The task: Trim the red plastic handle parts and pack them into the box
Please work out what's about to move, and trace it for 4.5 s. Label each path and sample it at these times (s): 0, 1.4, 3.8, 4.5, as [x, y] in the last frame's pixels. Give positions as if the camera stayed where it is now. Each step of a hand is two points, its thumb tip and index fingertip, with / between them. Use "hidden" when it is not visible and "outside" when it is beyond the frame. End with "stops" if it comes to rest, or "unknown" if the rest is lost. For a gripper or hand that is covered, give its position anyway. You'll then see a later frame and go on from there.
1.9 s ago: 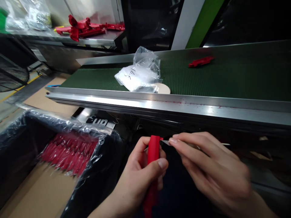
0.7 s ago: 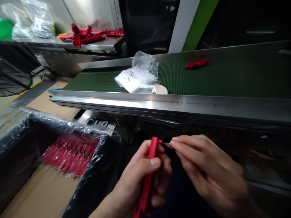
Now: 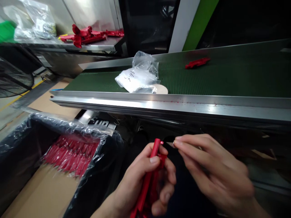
red plastic handle part: [149, 180] [155, 190] [195, 81] [195, 81]
red plastic handle part: [197, 63] [197, 63] [202, 79] [162, 154]
slim trimming knife: [196, 147] [230, 140] [229, 129] [190, 129]
left hand: [157, 154]/[167, 154] [157, 156]/[171, 163] [211, 84]/[213, 69] [165, 147]/[163, 131]
right hand: [187, 154]/[176, 145] [209, 145]/[208, 132] [225, 133]/[222, 122] [184, 137]/[174, 124]

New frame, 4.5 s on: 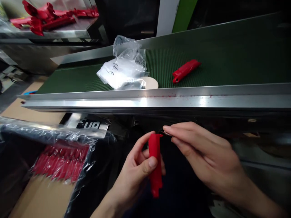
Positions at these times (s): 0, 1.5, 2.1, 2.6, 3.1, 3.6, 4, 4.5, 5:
red plastic handle part: [155, 163] [145, 177] [137, 169] [130, 161] [129, 156] [128, 156] [131, 170] [131, 176] [130, 179]
slim trimming knife: [184, 134] [175, 147] [170, 157] [159, 171] [161, 170] [160, 171] [166, 152] [170, 148] [171, 149]
left hand: [158, 157]/[155, 134] [142, 153]/[151, 145] [137, 146]/[142, 139] [130, 141]/[136, 133] [127, 137]/[131, 130] [127, 138]/[131, 131] [140, 151]/[139, 140] [145, 159]/[143, 147] [144, 161]/[143, 148]
right hand: [178, 143]/[165, 131] [169, 153]/[157, 144] [162, 169]/[148, 159] [156, 179]/[141, 173] [162, 177]/[146, 175] [161, 175]/[145, 172] [163, 159]/[149, 153] [165, 154]/[151, 148] [164, 156]/[150, 149]

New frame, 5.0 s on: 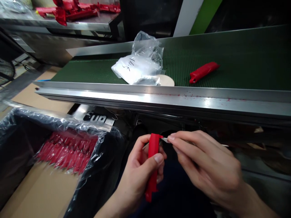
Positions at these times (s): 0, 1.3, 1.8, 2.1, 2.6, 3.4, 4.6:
red plastic handle part: [153, 167] [148, 171] [147, 174] [151, 188] [148, 170] [137, 152] [144, 143]
slim trimming knife: [191, 144] [191, 139] [185, 148] [191, 149] [189, 153] [175, 168] [168, 166]
left hand: [163, 152]/[159, 141] [153, 152]/[159, 145] [151, 151]/[161, 145] [158, 169]/[169, 161] [154, 148]/[159, 140] [133, 133]/[145, 130] [135, 125]/[148, 121]
right hand: [181, 151]/[170, 142] [187, 139]/[178, 131] [178, 154]/[166, 146] [182, 145]/[172, 136] [181, 153]/[171, 147] [174, 172]/[158, 167] [163, 176]/[149, 167]

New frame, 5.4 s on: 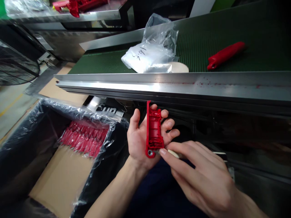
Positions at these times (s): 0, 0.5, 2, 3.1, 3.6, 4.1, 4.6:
red plastic handle part: [155, 130] [153, 130] [155, 125] [153, 128] [155, 149] [159, 157] [177, 178]
slim trimming knife: [182, 155] [177, 157] [204, 149] [204, 134] [203, 106] [215, 108] [242, 91]
left hand: [138, 110]/[155, 108] [135, 111]/[153, 107] [140, 109]/[156, 102] [144, 108]/[163, 97] [158, 124]/[182, 156] [163, 128]/[194, 153] [178, 149]/[203, 167]
right hand: [176, 163]/[162, 154] [176, 165]/[160, 157] [187, 152]/[180, 138] [193, 136]/[191, 121] [193, 124]/[177, 117] [199, 129]/[182, 126] [227, 110]/[210, 103]

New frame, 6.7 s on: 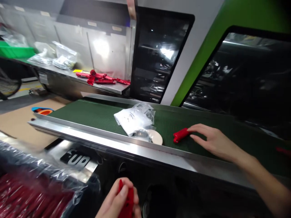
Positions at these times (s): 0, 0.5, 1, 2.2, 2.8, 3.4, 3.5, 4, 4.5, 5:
red plastic handle part: hidden hidden [115, 188] outside outside outside [180, 217] outside [168, 208] outside
small clear plastic bag: hidden [136, 136] [139, 129] [160, 217] [167, 200] [187, 202] [175, 192] [147, 191] [146, 181] [128, 186]
right hand: [191, 135]/[187, 133] [133, 143]/[139, 144] [148, 131]/[143, 129] outside outside outside outside outside outside outside

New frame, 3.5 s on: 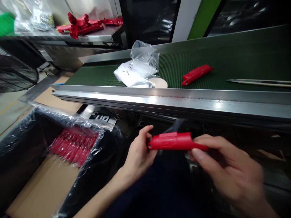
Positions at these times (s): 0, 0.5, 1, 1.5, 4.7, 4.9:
red plastic handle part: [174, 142] [163, 147] [163, 136] [152, 146] [91, 174] [84, 166]
small clear plastic bag: [174, 127] [145, 127] [144, 121] [127, 125] [91, 174] [84, 166]
left hand: [154, 146]/[152, 129] [148, 132]/[149, 135] [147, 141]/[149, 140] [139, 140]/[141, 139] [87, 173]/[91, 176] [77, 161]/[83, 165]
right hand: [194, 153]/[190, 147] [182, 168]/[170, 163] [179, 152]/[175, 148] [174, 162]/[159, 157] [122, 162]/[116, 160] [131, 143]/[121, 139]

